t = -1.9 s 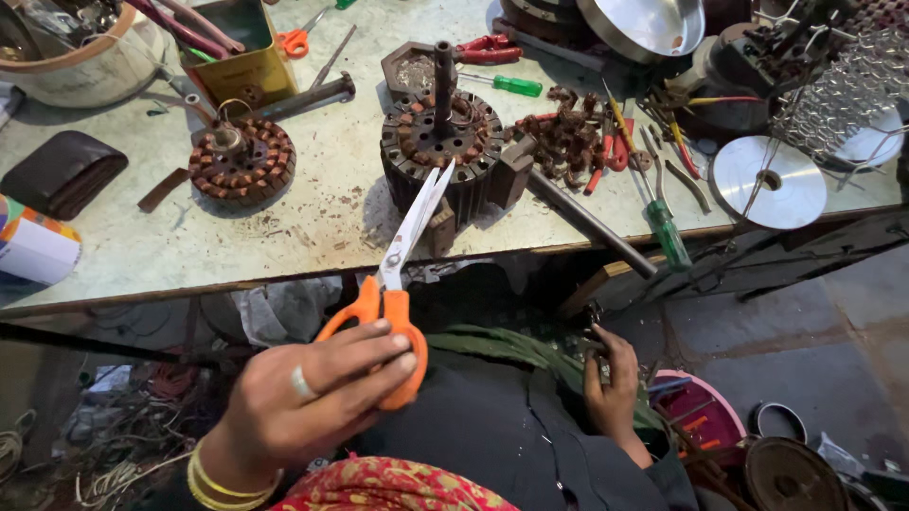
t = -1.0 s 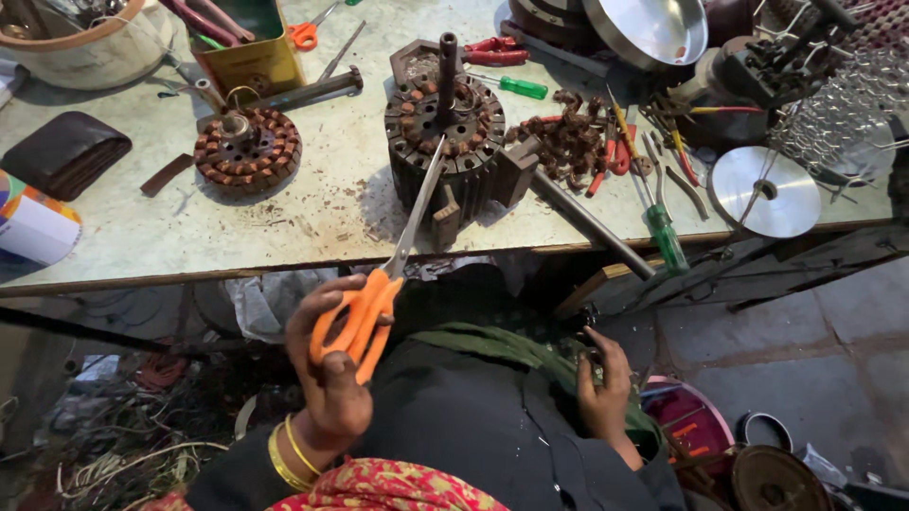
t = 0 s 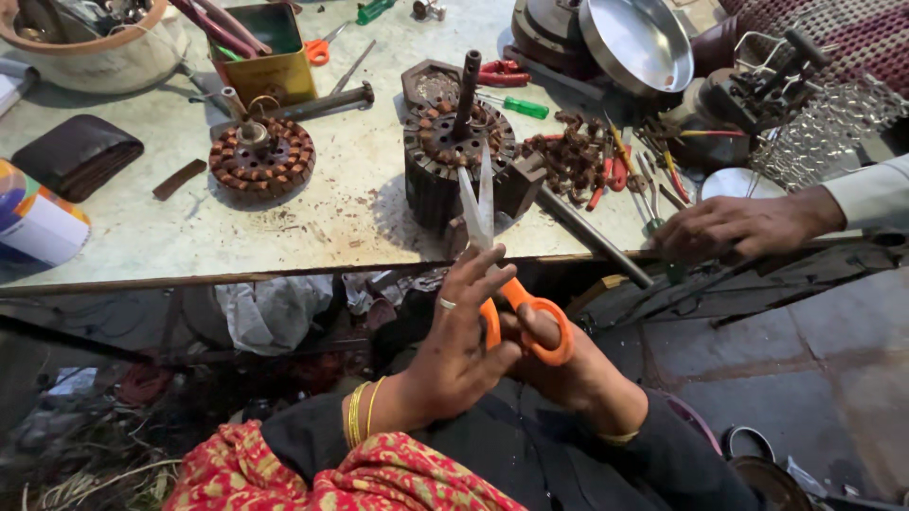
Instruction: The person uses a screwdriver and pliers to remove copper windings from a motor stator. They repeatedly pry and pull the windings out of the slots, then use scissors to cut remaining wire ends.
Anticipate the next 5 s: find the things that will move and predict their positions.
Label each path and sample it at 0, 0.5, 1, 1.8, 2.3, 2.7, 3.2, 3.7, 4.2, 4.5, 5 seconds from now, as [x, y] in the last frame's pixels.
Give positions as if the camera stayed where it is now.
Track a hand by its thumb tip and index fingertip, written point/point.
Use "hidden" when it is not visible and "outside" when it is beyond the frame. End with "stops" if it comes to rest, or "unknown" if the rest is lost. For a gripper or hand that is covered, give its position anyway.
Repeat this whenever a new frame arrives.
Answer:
large orange-handled scissors: [496, 273] [525, 263] [519, 261] [539, 253] [523, 268] [524, 254] [527, 242] [536, 257] [542, 270] [535, 262] [544, 273]
left hand: [516, 344]/[505, 268] [474, 114]/[445, 47] [495, 109]/[484, 108] [481, 94]/[490, 111] [477, 97]/[485, 115] [474, 96]/[485, 117] [472, 87]/[477, 112] [477, 92]/[475, 114] [481, 98]/[484, 126] [479, 94]/[484, 118] [489, 104]/[490, 125]
right hand: [530, 305]/[484, 299] [550, 280]/[525, 301] [526, 285]/[531, 310] [571, 260]/[541, 280] [582, 270]/[533, 325] [566, 260]/[541, 323] [532, 290]/[529, 236] [544, 298]/[537, 257] [549, 312]/[545, 277] [557, 270]/[531, 302] [543, 291]/[536, 297]

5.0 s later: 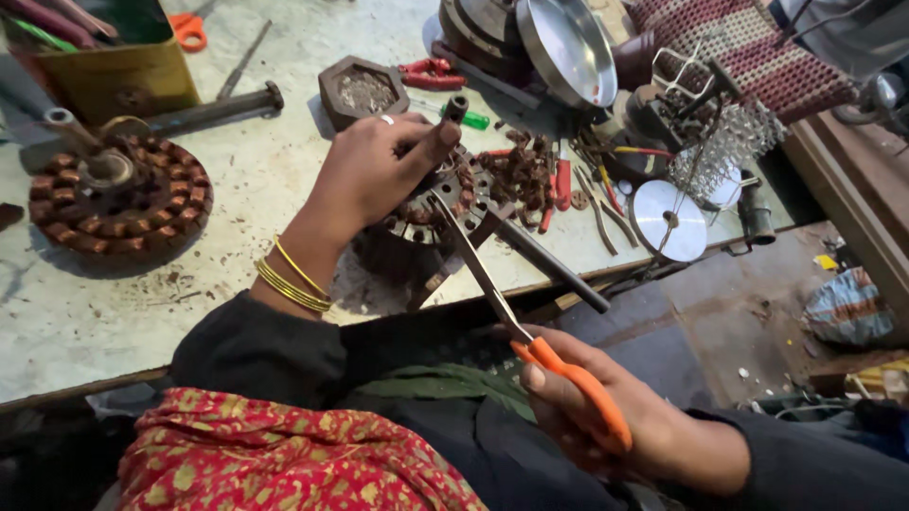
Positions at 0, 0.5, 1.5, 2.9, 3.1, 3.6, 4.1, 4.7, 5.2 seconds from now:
large orange-handled scissors: [523, 339] [521, 342] [493, 369] [345, 373] [330, 362] [321, 355] [331, 366] [370, 402] [407, 401]
claw hammer: [545, 261] [545, 261] [545, 261] [529, 208] [541, 209] [549, 208] [536, 245] [485, 278] [482, 278]
left hand: [453, 140]/[433, 147] [454, 138]/[432, 151] [559, 471]/[603, 426] [280, 458]/[264, 411] [260, 432]/[249, 396] [252, 425]/[228, 384] [254, 445]/[207, 396] [319, 475]/[256, 446] [401, 477]/[405, 456]
right hand: [533, 371]/[510, 360] [540, 380]/[500, 338] [489, 418]/[462, 374] [538, 231]/[527, 231] [535, 249]/[532, 226] [543, 252]/[564, 212] [526, 292]/[556, 245] [495, 329]/[506, 273] [489, 331]/[506, 275]

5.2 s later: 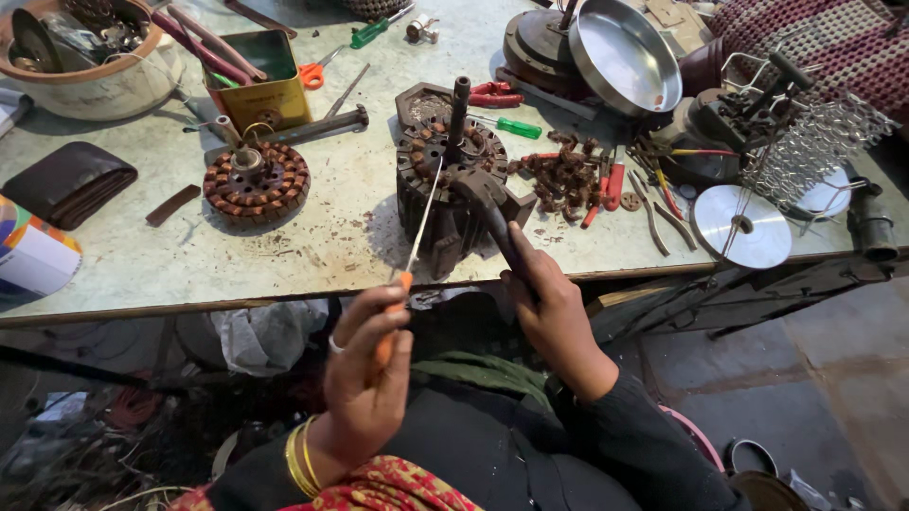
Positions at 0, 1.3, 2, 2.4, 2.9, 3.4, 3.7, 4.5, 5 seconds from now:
large orange-handled scissors: [406, 275] [395, 276] [393, 269] [390, 262] [384, 262] [385, 272] [387, 278] [345, 265] [352, 273]
claw hammer: [500, 231] [493, 190] [525, 169] [535, 157] [498, 182] [496, 192] [511, 203] [508, 196] [518, 156]
left hand: [401, 335]/[399, 308] [375, 330]/[364, 303] [365, 321]/[356, 298] [358, 312]/[349, 285] [352, 311]/[346, 278] [371, 327]/[378, 299] [377, 349]/[393, 329] [287, 301]/[274, 261] [323, 321]/[319, 297]
right hand: [508, 278]/[516, 225] [521, 251]/[511, 183] [534, 241]/[536, 167] [546, 237]/[543, 163] [522, 238]/[506, 177] [519, 252]/[508, 189] [520, 253]/[519, 194] [521, 255]/[525, 192] [535, 236]/[538, 163]

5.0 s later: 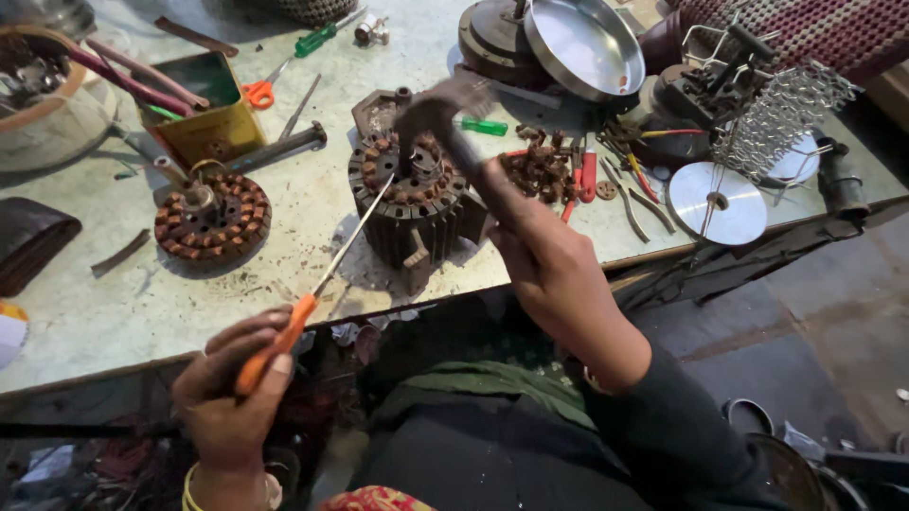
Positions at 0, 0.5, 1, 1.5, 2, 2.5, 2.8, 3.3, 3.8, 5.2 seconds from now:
large orange-handled scissors: [311, 298] [289, 274] [322, 273] [305, 268] [351, 318] [287, 272] [279, 255] [303, 292] [317, 302] [315, 286]
claw hammer: [467, 159] [463, 199] [460, 195] [507, 210] [562, 287] [556, 325] [561, 286] [526, 163] [499, 190] [485, 223]
left hand: [286, 353]/[277, 329] [214, 304]/[203, 265] [270, 313]/[264, 282] [222, 320]/[192, 278] [292, 302]/[276, 267] [255, 286]/[252, 254] [215, 296]/[224, 266] [191, 372]/[220, 354] [297, 398]/[283, 367] [202, 343]/[221, 320]
right hand: [496, 239]/[488, 166] [471, 247]/[473, 185] [470, 248]/[475, 186] [510, 254]/[532, 196] [557, 327]/[558, 301] [555, 361]/[556, 335] [561, 326]/[571, 299] [500, 208]/[512, 175] [486, 216]/[504, 194] [485, 243]/[494, 209]

